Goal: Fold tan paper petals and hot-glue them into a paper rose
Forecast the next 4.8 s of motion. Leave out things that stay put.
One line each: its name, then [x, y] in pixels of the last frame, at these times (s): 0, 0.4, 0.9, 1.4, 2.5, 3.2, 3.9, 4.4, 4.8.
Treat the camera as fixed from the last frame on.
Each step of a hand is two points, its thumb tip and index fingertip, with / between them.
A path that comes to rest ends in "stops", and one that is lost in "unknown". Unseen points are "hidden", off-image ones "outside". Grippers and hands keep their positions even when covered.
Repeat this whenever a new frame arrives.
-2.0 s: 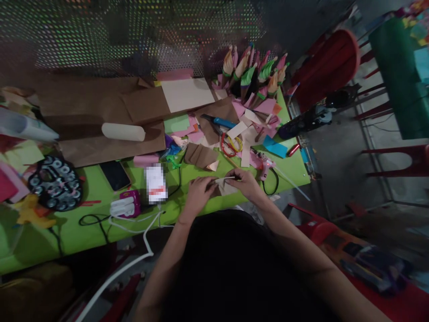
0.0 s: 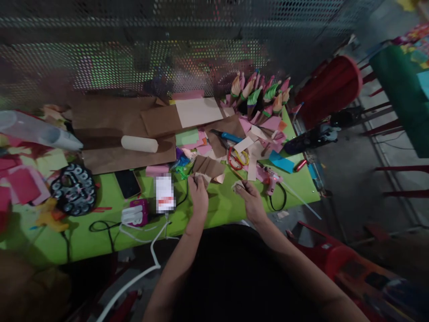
brown paper rose: hidden hidden hidden [206, 194] [214, 197] [215, 199] [216, 200] stops
small tan paper piece: [238, 186] [237, 183] [228, 190] [225, 189] [215, 195] [215, 198] [216, 199] hidden hidden
tan paper offcut: [200, 179] [199, 146] stops
left hand: [199, 174]/[200, 174] [215, 173]/[216, 170] [222, 187]/[222, 188] [207, 196]/[205, 190] [219, 200]/[217, 192] [219, 203]/[220, 194] [221, 203]/[221, 196] [223, 207]/[223, 197] [224, 207]/[224, 199]
right hand: [236, 185]/[237, 187] [238, 181]/[237, 183] [228, 190]/[227, 189] [227, 188]/[227, 189] [219, 210]/[214, 199] [224, 200]/[221, 196] [223, 201]/[221, 195] [226, 199]/[224, 198] [221, 199]/[218, 201]

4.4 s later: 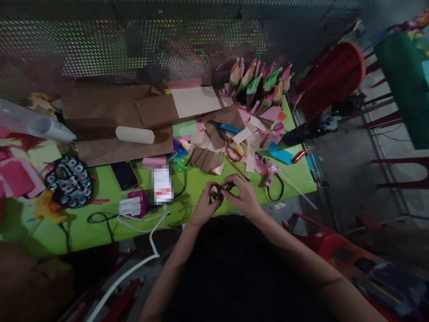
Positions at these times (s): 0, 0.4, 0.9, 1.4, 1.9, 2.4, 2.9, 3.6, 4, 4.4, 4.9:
left hand: [220, 198]/[220, 189] [222, 198]/[221, 190] [220, 196]/[219, 188] [219, 194]/[217, 185] [213, 194]/[216, 184] [215, 190]/[216, 181] [213, 193]/[215, 183] [211, 186]/[213, 180] [215, 187]/[216, 181] stops
right hand: [223, 190]/[221, 189] [218, 190]/[215, 192] [217, 196]/[213, 192] [219, 197]/[212, 188] [214, 199]/[211, 187] [219, 196]/[210, 185] [215, 198]/[210, 189] [218, 195]/[214, 185] [216, 197]/[212, 187] stops

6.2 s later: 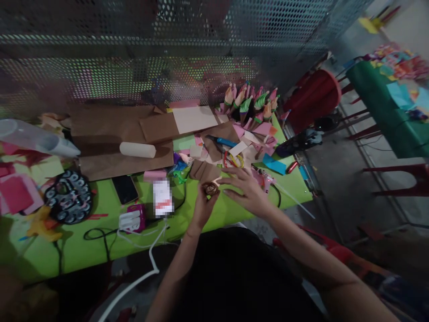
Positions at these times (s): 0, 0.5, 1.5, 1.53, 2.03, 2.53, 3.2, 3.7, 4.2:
brown paper rose: [210, 189] [215, 189] [214, 192] [213, 191] [197, 196] [200, 196] [205, 196] stops
folded tan paper petal: [217, 181] [217, 181] [217, 181] [217, 181] [218, 181] [218, 184] [218, 193] [219, 194] [218, 186]
left hand: [218, 192]/[211, 184] [222, 195]/[220, 184] [220, 195]/[217, 187] [219, 195]/[216, 187] [205, 199]/[199, 192] [209, 199]/[203, 192] [213, 197]/[212, 194] [215, 198]/[212, 193] [218, 191]/[212, 194]
right hand: [224, 188]/[215, 180] [217, 199]/[211, 190] [218, 202]/[213, 193] [219, 202]/[213, 192] [219, 183]/[221, 176] [217, 185]/[218, 185] [216, 196]/[216, 194] [218, 196]/[218, 195] [221, 190]/[218, 183]

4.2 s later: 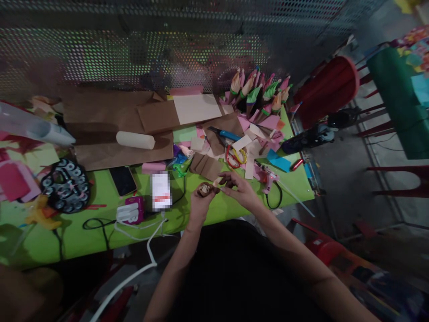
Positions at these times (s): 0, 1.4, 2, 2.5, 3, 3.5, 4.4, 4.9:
brown paper rose: [204, 190] [215, 188] [218, 187] [219, 188] [220, 189] [221, 191] [223, 192] [220, 188]
folded tan paper petal: [219, 182] [233, 177] [226, 185] [220, 184] [220, 187] [220, 188] [220, 189] [217, 186]
left hand: [218, 188]/[212, 190] [217, 195]/[222, 183] [222, 195]/[223, 181] [222, 191]/[222, 182] [227, 190]/[224, 184] [223, 191]/[224, 185] [225, 192]/[226, 185] [224, 188]/[223, 183]
right hand: [221, 187]/[219, 180] [234, 176]/[235, 179] [228, 185]/[227, 185] [224, 188]/[220, 186] [226, 190]/[222, 192] [226, 192]/[222, 196] [229, 186]/[222, 184] [227, 192]/[220, 190]

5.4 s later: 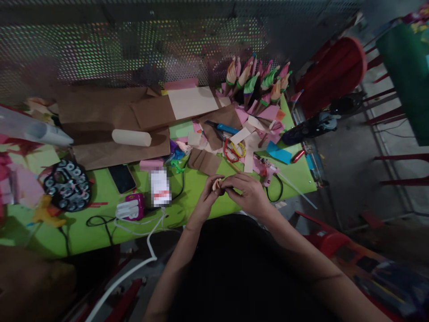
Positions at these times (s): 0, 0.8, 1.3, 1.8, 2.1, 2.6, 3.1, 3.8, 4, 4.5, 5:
folded tan paper petal: [217, 184] [218, 184] [225, 188] [226, 190] [222, 184] [218, 179] [217, 180] [216, 183] [216, 184] [212, 182] [216, 183]
right hand: [227, 187]/[219, 190] [227, 182]/[226, 183] [231, 185]/[227, 188] [227, 185]/[225, 183] [225, 179]/[222, 181] [225, 186]/[220, 188] stops

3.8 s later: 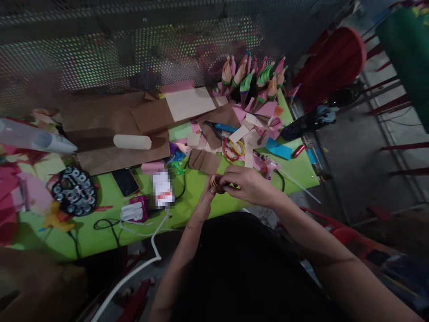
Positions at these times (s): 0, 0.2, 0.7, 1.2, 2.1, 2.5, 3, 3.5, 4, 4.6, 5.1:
brown paper rose: [217, 184] [217, 185] [213, 182] [217, 183] [217, 186] [216, 186] [216, 189] [215, 189] [212, 185] [198, 186] [204, 187]
folded tan paper petal: [214, 182] [214, 183] [210, 181] [214, 182] [214, 184] [216, 185] [221, 191] stops
left hand: [214, 186]/[222, 179] [215, 187]/[222, 179] [215, 183]/[220, 176] [218, 186]/[222, 178] [218, 188]/[221, 181] [222, 190]/[221, 179] [220, 195]/[221, 181] [215, 188]/[219, 184] [212, 183]/[214, 181] [208, 187]/[202, 184] [214, 189]/[209, 185]
right hand: [225, 185]/[221, 191] [226, 185]/[222, 191] [223, 187]/[219, 188] [222, 186]/[220, 189] [224, 181]/[219, 183] [224, 183]/[219, 186] [225, 186]/[224, 188] [226, 187]/[219, 187] [225, 190]/[217, 190] [230, 188]/[222, 181] unknown

